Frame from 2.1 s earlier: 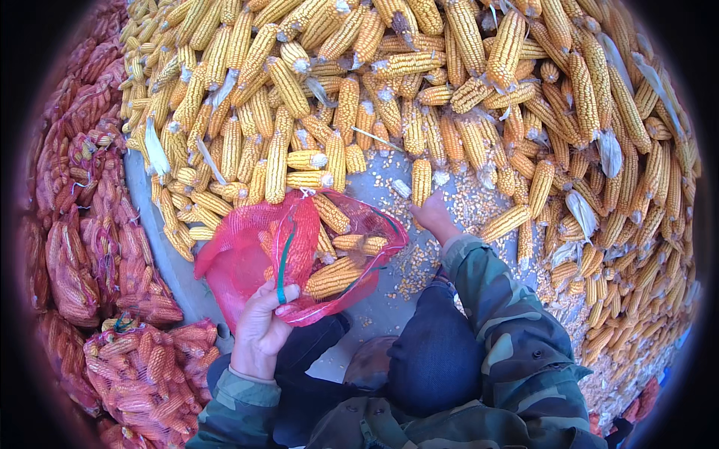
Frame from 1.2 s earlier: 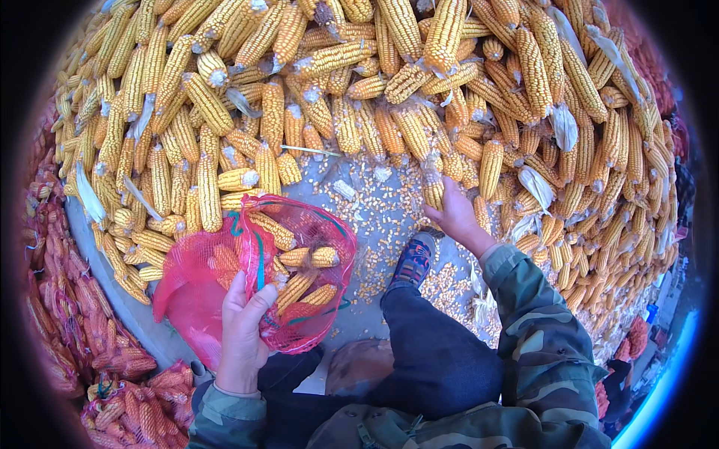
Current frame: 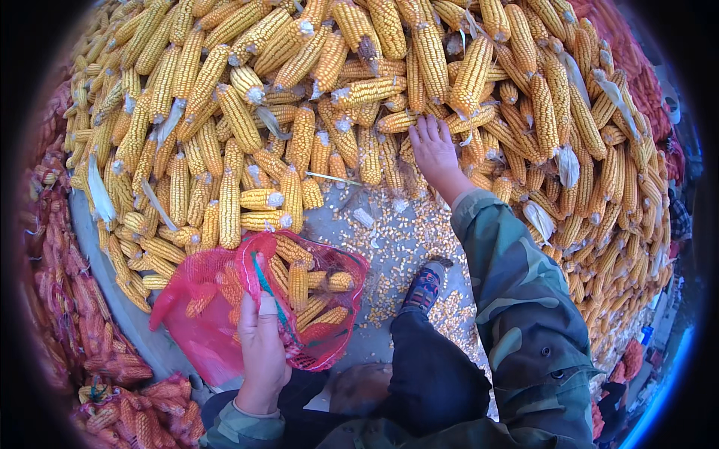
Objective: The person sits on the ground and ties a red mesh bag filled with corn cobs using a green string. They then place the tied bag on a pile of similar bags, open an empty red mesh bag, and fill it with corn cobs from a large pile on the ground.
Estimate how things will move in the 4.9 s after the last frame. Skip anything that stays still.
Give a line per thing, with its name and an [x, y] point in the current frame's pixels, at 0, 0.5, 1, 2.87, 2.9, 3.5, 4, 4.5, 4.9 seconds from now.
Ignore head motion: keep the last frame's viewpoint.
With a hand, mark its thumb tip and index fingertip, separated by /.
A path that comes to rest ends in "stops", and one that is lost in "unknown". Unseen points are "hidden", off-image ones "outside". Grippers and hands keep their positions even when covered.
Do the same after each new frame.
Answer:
red mesh bag: [264, 303] [263, 297] [255, 302] [258, 289] [256, 288] [242, 318] [355, 353] [377, 288] [365, 273]
corn cob with silk: hidden [427, 193] [360, 246] hidden hidden hidden hidden hidden hidden
large yellow corn cob: [471, 75] [471, 75] [471, 75] [401, 120] [398, 140] [262, 295] hidden hidden hidden
yellow corn cob: [471, 119] [471, 119] [471, 119] [471, 119] [471, 119] [471, 119] [471, 119] [465, 130] [459, 142]
left hand: [258, 297]/[265, 269] [267, 290]/[271, 267] [269, 293]/[273, 269] [257, 270]/[265, 255] [256, 270]/[264, 255] [148, 325]/[159, 299] [199, 406]/[162, 305] [350, 288]/[335, 243] [359, 269]/[331, 223]
right hand: [415, 147]/[414, 127] [428, 201]/[426, 197] [348, 256]/[346, 238] [380, 127]/[406, 110] [374, 147]/[393, 132] [319, 295]/[312, 286] [452, 269]/[442, 260] [451, 126]/[468, 95] [454, 157]/[462, 146]

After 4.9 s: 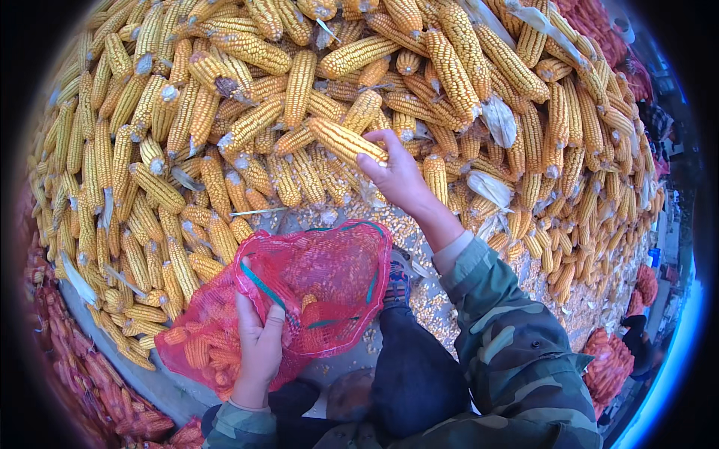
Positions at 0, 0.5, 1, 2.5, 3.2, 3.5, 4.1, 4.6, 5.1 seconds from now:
red mesh bag: [286, 305] [297, 300] [296, 300] [251, 357] [265, 306] [271, 299] [273, 313] [266, 314] [267, 313]
yellow corn cob: [348, 143] [298, 282] [298, 282] hidden hidden hidden hidden hidden hidden
pale corn husk: [499, 121] [495, 114] [481, 197] hidden hidden hidden hidden hidden hidden
yellow corn cob: [464, 47] [464, 47] [464, 47] [464, 47] outside [376, 22] [272, 291] stops
yellow corn cob: hidden hidden hidden outside outside outside [364, 66] [331, 128] [323, 307]
left hand: [278, 304]/[245, 266] [288, 321]/[246, 269] [288, 320]/[248, 266] [257, 338]/[235, 299] [231, 326]/[239, 306] [236, 320]/[240, 294] [237, 326]/[232, 301] [228, 314]/[250, 303] [223, 318]/[244, 303]
right hand: [356, 158]/[366, 141] [471, 143]/[497, 117] [482, 230]/[481, 224] [431, 247]/[435, 218] [392, 32]/[429, 14] [383, 72]/[410, 49] [389, 97]/[397, 53] [361, 165]/[376, 117] [351, 172]/[344, 131]

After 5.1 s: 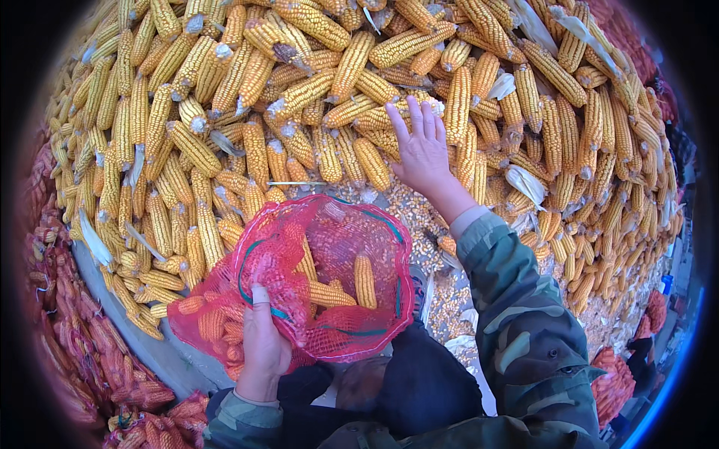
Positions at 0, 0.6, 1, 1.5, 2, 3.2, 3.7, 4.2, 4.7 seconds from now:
red mesh bag: [301, 283] [295, 288] [300, 285] [298, 276] [295, 279] [298, 285] [309, 271] [328, 268] [307, 278]
pair of yellow corn cobs: [388, 117] [377, 203] [342, 233] [342, 233] [342, 233] [342, 233] hidden hidden hidden
yellow corn cob: [457, 107] [457, 107] [457, 107] [457, 107] [370, 227] [324, 275] hidden hidden hidden
yellow corn cob: hidden hidden hidden hidden [465, 156] [465, 156] [352, 248] [340, 243] [340, 243]
yellow corn cob: hidden hidden hidden hidden [476, 181] [476, 181] [476, 181] [428, 214] hidden
yellow corn cob: [461, 227] [461, 227] [461, 227] [461, 227] [461, 227] [461, 227] [461, 227] [456, 221] [451, 216]
left hand: [254, 284]/[277, 270] [264, 290]/[286, 277] [249, 288]/[261, 266] [253, 286]/[272, 272] [250, 291]/[276, 277] [244, 297]/[265, 273] [247, 285]/[270, 274] [274, 290]/[291, 276] [270, 287]/[285, 280]
right hand: [397, 153]/[394, 111] [400, 243]/[397, 181] [380, 202]/[398, 179] [419, 133]/[444, 109] [411, 252]/[399, 228] [424, 210]/[441, 181] [409, 218]/[422, 185] [442, 223]/[444, 201] [441, 243]/[458, 211]

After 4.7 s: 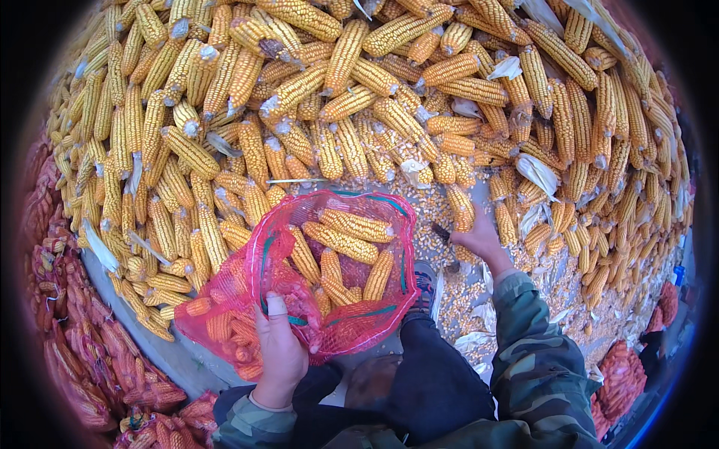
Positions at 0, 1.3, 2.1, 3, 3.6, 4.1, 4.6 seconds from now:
red mesh bag: [306, 281] [251, 288] [255, 352] [274, 279] [265, 279] [255, 279] [256, 278]
yellow corn cob: hidden [304, 192] [293, 316] hidden hidden hidden hidden
yellow corn cob: hidden [342, 59] [342, 59] [348, 44] [301, 264] hidden hidden
left hand: [267, 292]/[283, 283] [228, 288]/[246, 279] [174, 402]/[178, 352] [214, 288]/[234, 290] [216, 280]/[239, 279] [221, 281]/[243, 281] [225, 279]/[243, 279]
right hand: [451, 237]/[467, 203] [328, 197]/[323, 169] [354, 304]/[358, 308] [339, 64]/[374, 48] [335, 119]/[298, 99] [340, 140]/[286, 116] [336, 140]/[292, 115]

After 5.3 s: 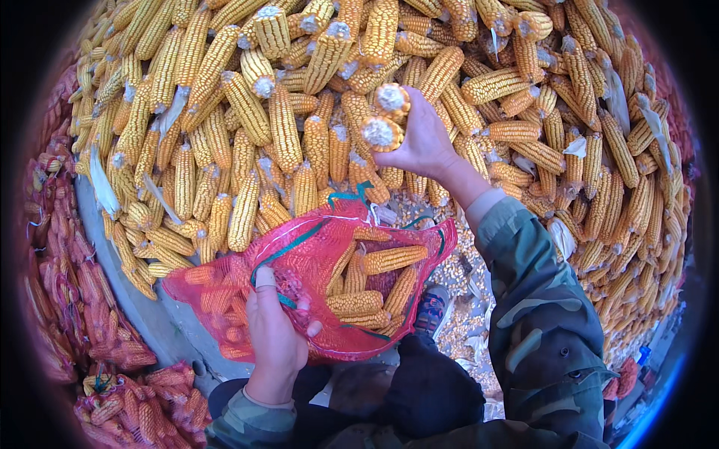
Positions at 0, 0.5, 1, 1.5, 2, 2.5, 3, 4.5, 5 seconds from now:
red mesh bag: [315, 286] [320, 297] [328, 278] [327, 282] [338, 279] [327, 280] [347, 286] [354, 297] [347, 307]
pair of yellow corn cobs: [385, 117] [352, 270] [352, 270] hidden hidden hidden hidden hidden hidden
yellow corn cob: [439, 74] [439, 74] [422, 86] [435, 254] [385, 253] hidden hidden hidden hidden
yellow corn cob: [494, 86] [494, 86] [494, 86] [494, 86] [508, 89] [461, 240] hidden hidden hidden
yellow corn cob: hidden hidden hidden hidden hidden [509, 159] [494, 149] [393, 272] [393, 272]
yellow corn cob: hidden hidden hidden hidden hidden hidden hidden [476, 196] [446, 204]
left hand: [258, 265]/[283, 270] [277, 282]/[294, 280] [292, 269]/[305, 272] [297, 269]/[319, 281] [286, 273]/[308, 285] [287, 270]/[314, 279] [289, 279]/[310, 287] [269, 287]/[300, 284] [290, 296]/[312, 298]
right hand: [383, 150]/[398, 96] [415, 125]/[464, 112] [395, 108]/[432, 99] [438, 283]/[419, 245] [455, 97]/[442, 63] [435, 212]/[450, 181] [443, 162]/[483, 139] [443, 235]/[446, 221] [432, 221]/[455, 213]

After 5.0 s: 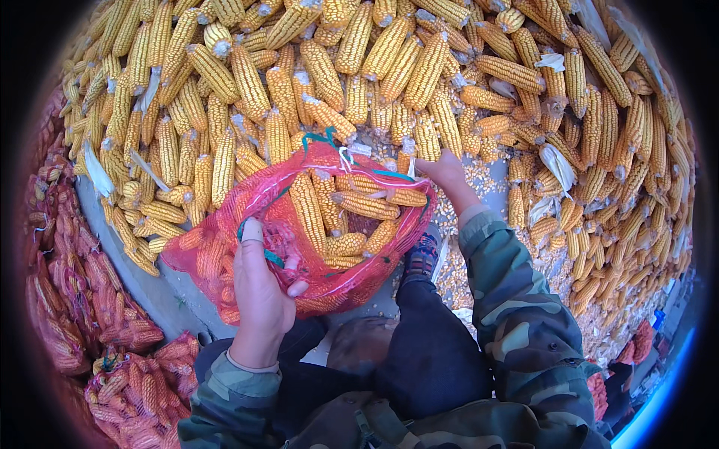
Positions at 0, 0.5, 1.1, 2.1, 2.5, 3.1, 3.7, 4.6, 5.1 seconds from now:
red mesh bag: [303, 230] [273, 271] [198, 345] [263, 268] [280, 241] [290, 230] [275, 242] [282, 229] [272, 225]
yellow corn cob: [427, 139] [352, 244] [242, 313] hidden hidden hidden hidden hidden hidden
yellow corn cob: hidden hidden hidden [402, 122] [402, 122] [403, 120] [375, 228] [317, 204] [317, 204]
small orange corn cob: hidden [410, 163] [410, 163] [410, 163] [410, 163] [426, 205] [443, 258] hidden hidden
yellow corn cob: [426, 71] [426, 71] [426, 71] [426, 71] [426, 71] [426, 71] [426, 71] [419, 86] [314, 229]
left hand: [243, 219]/[267, 223] [247, 257]/[268, 243] [50, 349]/[60, 345] [218, 228]/[246, 253] [249, 195]/[287, 186] [288, 203]/[309, 215] [287, 206]/[315, 232] [303, 222]/[303, 200] [283, 253]/[274, 178]
right hand: [416, 160]/[441, 151] [405, 238]/[410, 192] [297, 255]/[302, 268] [413, 178]/[412, 162] [385, 258]/[365, 236] [392, 138]/[420, 123] [410, 221]/[400, 214] [414, 72]/[445, 79] [339, 210]/[346, 186]

